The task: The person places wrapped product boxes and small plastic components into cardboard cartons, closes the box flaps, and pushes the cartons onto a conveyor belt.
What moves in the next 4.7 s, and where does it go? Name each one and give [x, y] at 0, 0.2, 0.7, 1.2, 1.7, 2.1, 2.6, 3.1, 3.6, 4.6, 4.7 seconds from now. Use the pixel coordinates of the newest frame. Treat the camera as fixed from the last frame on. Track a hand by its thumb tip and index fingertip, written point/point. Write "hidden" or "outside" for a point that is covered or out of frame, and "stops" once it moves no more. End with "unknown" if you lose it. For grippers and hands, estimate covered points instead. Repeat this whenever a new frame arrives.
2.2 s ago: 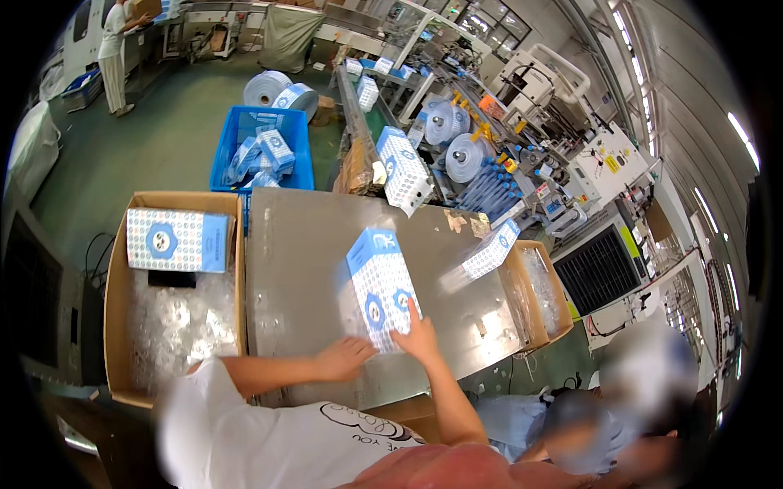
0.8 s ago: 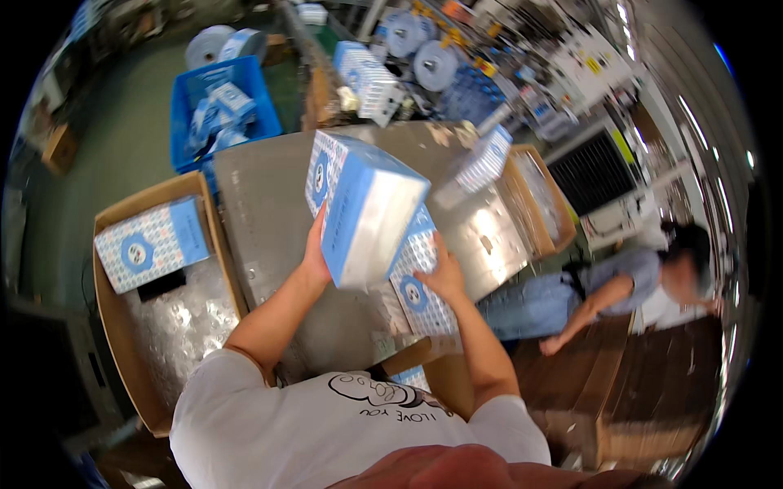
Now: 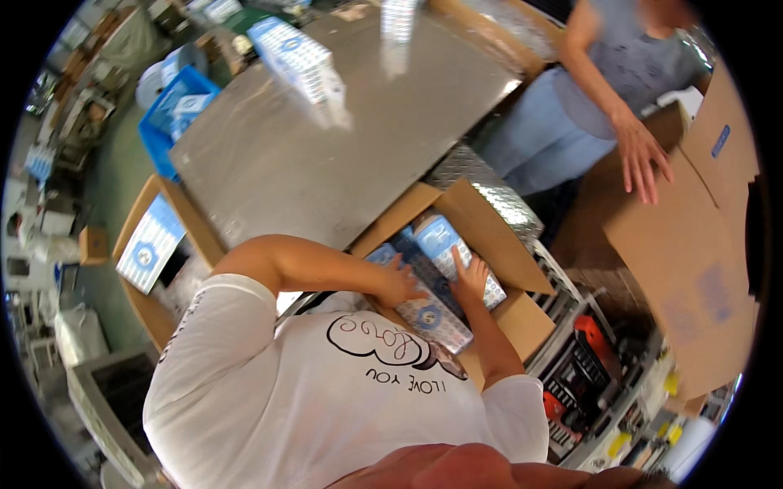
blue and white wrapped tissue pack: [418, 306] [411, 300] [410, 275] [410, 275] [410, 275] [410, 275] [410, 275] hidden hidden hidden hidden
blue and white wrapped tissue pack: [459, 259] [448, 249] hidden hidden hidden [440, 252] [440, 252] hidden hidden hidden hidden
blue and white wrapped tissue pack: [297, 61] [297, 61] [297, 61] [297, 61] [297, 61] [297, 61] [335, 105] [261, 170] [280, 201] [448, 268] [457, 269]
blue and white wrapped tissue pack: hidden hidden hidden [223, 41] [223, 41] [223, 41] [223, 41] [269, 63] [349, 150] [445, 171] [488, 193]
small clear plastic component: hidden hidden hidden [231, 277] [205, 245] [407, 214] hidden hidden hidden hidden hidden
left hand: [393, 307]/[425, 295] [399, 311]/[424, 294] [202, 265]/[190, 258] [235, 283]/[230, 275] [206, 240]/[209, 242] [405, 213]/[413, 209] [373, 197]/[379, 174] [246, 189]/[250, 148] [277, 221]/[283, 177] [451, 269]/[491, 249] [447, 276]/[482, 263]
right hand: [454, 281]/[456, 246] [446, 265]/[444, 232] [269, 228]/[266, 215] [233, 225]/[229, 215] [371, 199]/[372, 195] [469, 267]/[471, 265] [372, 124]/[373, 85] [304, 89]/[310, 64] [401, 122]/[410, 126] [486, 251]/[548, 183] [509, 284]/[568, 227]

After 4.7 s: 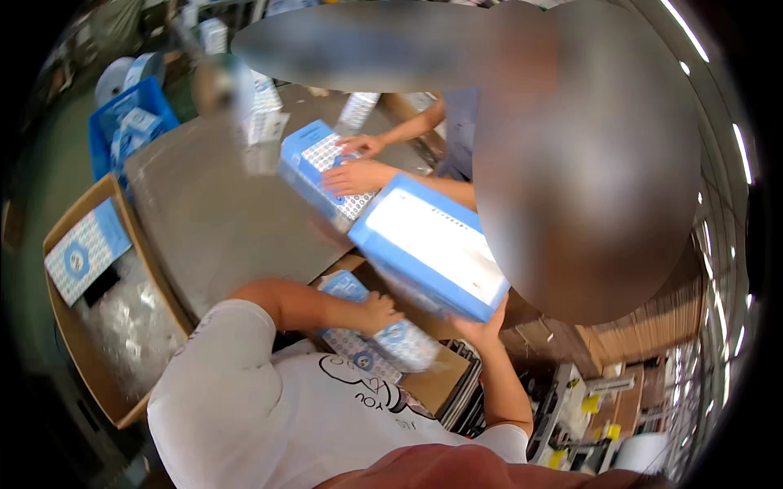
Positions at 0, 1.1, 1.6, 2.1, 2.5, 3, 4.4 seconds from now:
blue and white wrapped tissue pack: [379, 322] [393, 349] hidden hidden hidden hidden hidden
blue and white wrapped tissue pack: [431, 247] [449, 343] [449, 343] hidden hidden hidden hidden
brown cardboard carton: [391, 340] [395, 340] [421, 350] [409, 353] [462, 380] [501, 405] hidden
left hand: [371, 328]/[401, 317] [353, 274]/[346, 266] [399, 328]/[400, 314] [388, 315]/[391, 292] [434, 351]/[434, 333] [476, 379]/[472, 362] [426, 340]/[435, 327]
right hand: [442, 313]/[484, 268] [450, 379]/[460, 384] [413, 388]/[439, 356] [408, 384]/[435, 371] [459, 384]/[480, 374] [474, 390]/[491, 388] [589, 472]/[592, 473]

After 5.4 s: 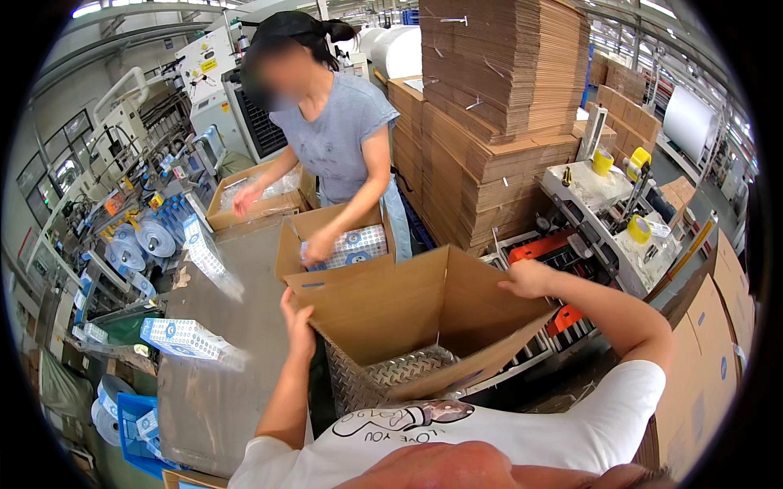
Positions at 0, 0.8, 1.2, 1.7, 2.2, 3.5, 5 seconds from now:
brown cardboard carton: [416, 324] [398, 339] [351, 349] [414, 322] [388, 345] [334, 340] [334, 340]
blue and white wrapped tissue pack: [184, 339] [184, 339] [184, 339] [184, 339] [184, 339] [180, 385] hidden
blue and white wrapped tissue pack: hidden [117, 335] [117, 335] [117, 335] [117, 335] [117, 335] [292, 373]
left hand: [318, 308]/[300, 291] [400, 353]/[387, 328] [308, 336]/[288, 322] [320, 357]/[333, 350] [334, 345]/[325, 331] [244, 374]/[224, 350] [380, 400]/[381, 384]
right hand: [500, 293]/[511, 289] [404, 301]/[392, 259] [423, 324]/[421, 319] [501, 283]/[489, 282] [449, 327]/[437, 306] [303, 353]/[308, 355] [381, 359]/[350, 327]

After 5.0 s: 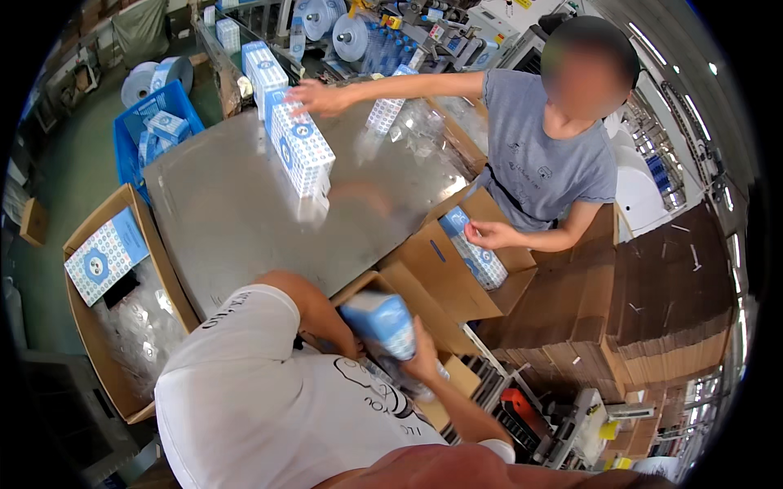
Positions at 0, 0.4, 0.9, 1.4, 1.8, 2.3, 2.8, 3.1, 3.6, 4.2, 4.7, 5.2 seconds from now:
blue and white wrapped tissue pack: [382, 325] [377, 353] hidden hidden hidden hidden hidden hidden hidden hidden hidden hidden
blue and white wrapped tissue pack: [228, 34] [228, 34] [228, 34] [239, 93] [257, 127] [210, 244] [232, 276] [206, 260] [216, 222] [277, 264] [370, 369] [349, 352]
blue and white wrapped tissue pack: hidden hidden [161, 37] [161, 37] [161, 37] [161, 37] [161, 37] [161, 37] [247, 116] [219, 172] [409, 318] [384, 331]
left hand: [348, 360]/[362, 352] [340, 321]/[339, 318] [254, 261]/[244, 229] [257, 268]/[248, 229] [258, 267]/[247, 227] [241, 224]/[227, 202] [212, 215]/[204, 216] [219, 291]/[229, 244] [225, 258]/[226, 215] [269, 275]/[285, 241] [340, 365]/[371, 362] [285, 294]/[286, 279]
right hand: [399, 352]/[418, 311] [356, 337]/[358, 325] [241, 255]/[238, 239] [285, 104]/[294, 78] [288, 146]/[300, 111] [269, 280]/[256, 235] [272, 260]/[272, 252] [305, 220]/[304, 214] [298, 152]/[309, 118] [324, 217]/[332, 155] [410, 350]/[430, 320] [375, 341]/[380, 311]

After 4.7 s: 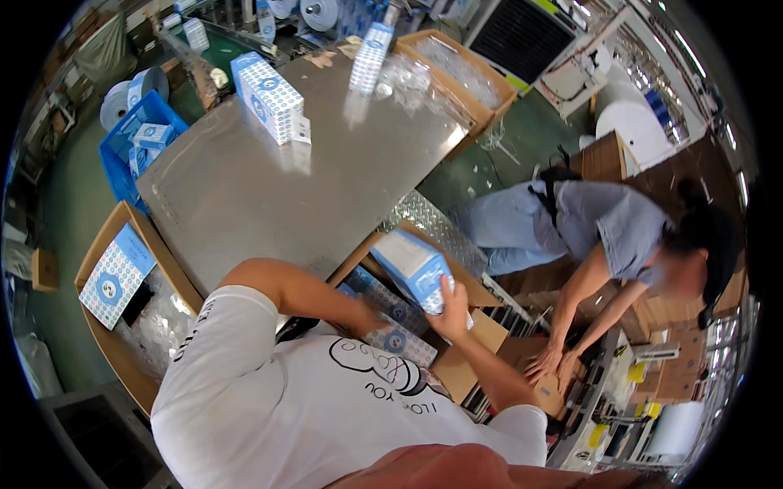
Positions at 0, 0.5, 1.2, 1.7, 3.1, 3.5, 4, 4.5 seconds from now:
blue and white wrapped tissue pack: [391, 333] [367, 319] [367, 319] [367, 319] [367, 319] [367, 319] hidden hidden
blue and white wrapped tissue pack: [418, 275] [400, 291] [390, 291] hidden [388, 291] stops
blue and white wrapped tissue pack: [269, 98] [269, 98] [269, 98] [269, 98] [269, 98] [306, 157] [224, 210] [228, 144]
blue and white wrapped tissue pack: hidden hidden [165, 117] [165, 117] [165, 117] [165, 117] [227, 104] [322, 216]
small clear plastic components: hidden hidden [212, 339] [190, 267] [231, 234] [231, 234] hidden hidden
left hand: [361, 333]/[392, 326] [293, 271]/[292, 256] [226, 352]/[218, 338] [190, 265]/[186, 245] [213, 257]/[194, 255] [208, 267]/[205, 256] [238, 241]/[256, 195] [196, 169]/[211, 154]
right hand: [428, 307]/[444, 274] [394, 303]/[395, 271] [391, 307]/[392, 291] [300, 254]/[295, 239] [418, 289]/[419, 290] [325, 181]/[339, 140] [271, 117]/[282, 82] [319, 180]/[332, 143]

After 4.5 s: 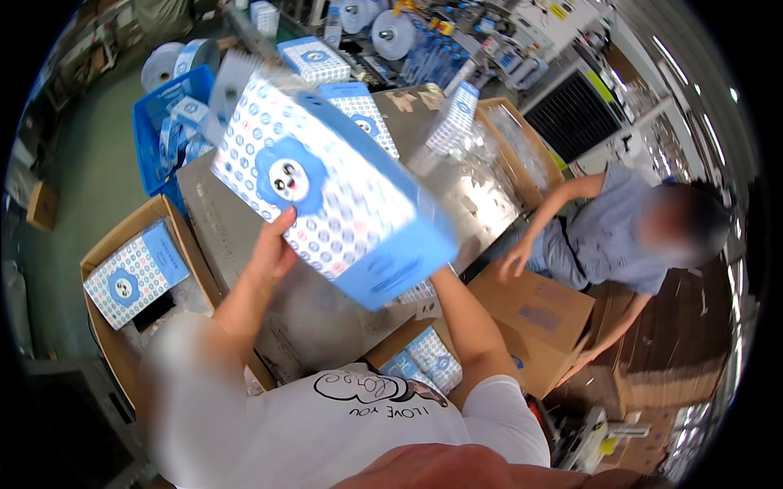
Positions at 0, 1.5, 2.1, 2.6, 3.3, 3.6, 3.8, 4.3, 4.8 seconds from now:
brown cardboard carton: [422, 357] [456, 384] [493, 400] [493, 414] [554, 448] [560, 454] [550, 465] stops
blue and white wrapped tissue pack: [330, 189] [443, 380] hidden hidden hidden hidden hidden hidden hidden
blue and white wrapped tissue pack: [414, 291] [466, 360] hidden hidden hidden hidden hidden hidden hidden
left hand: [291, 209]/[303, 191] [432, 323]/[430, 310] [459, 380]/[464, 361] [453, 353]/[464, 327] [515, 414]/[518, 394] [527, 412]/[531, 392] [483, 421]/[492, 406] [410, 377]/[415, 370] [414, 383]/[417, 376]
right hand: [391, 238]/[412, 204] [497, 429]/[493, 434] [450, 441]/[474, 403] [459, 419]/[487, 410] [523, 436]/[538, 431] [517, 424]/[532, 423] [475, 443]/[477, 431] outside outside

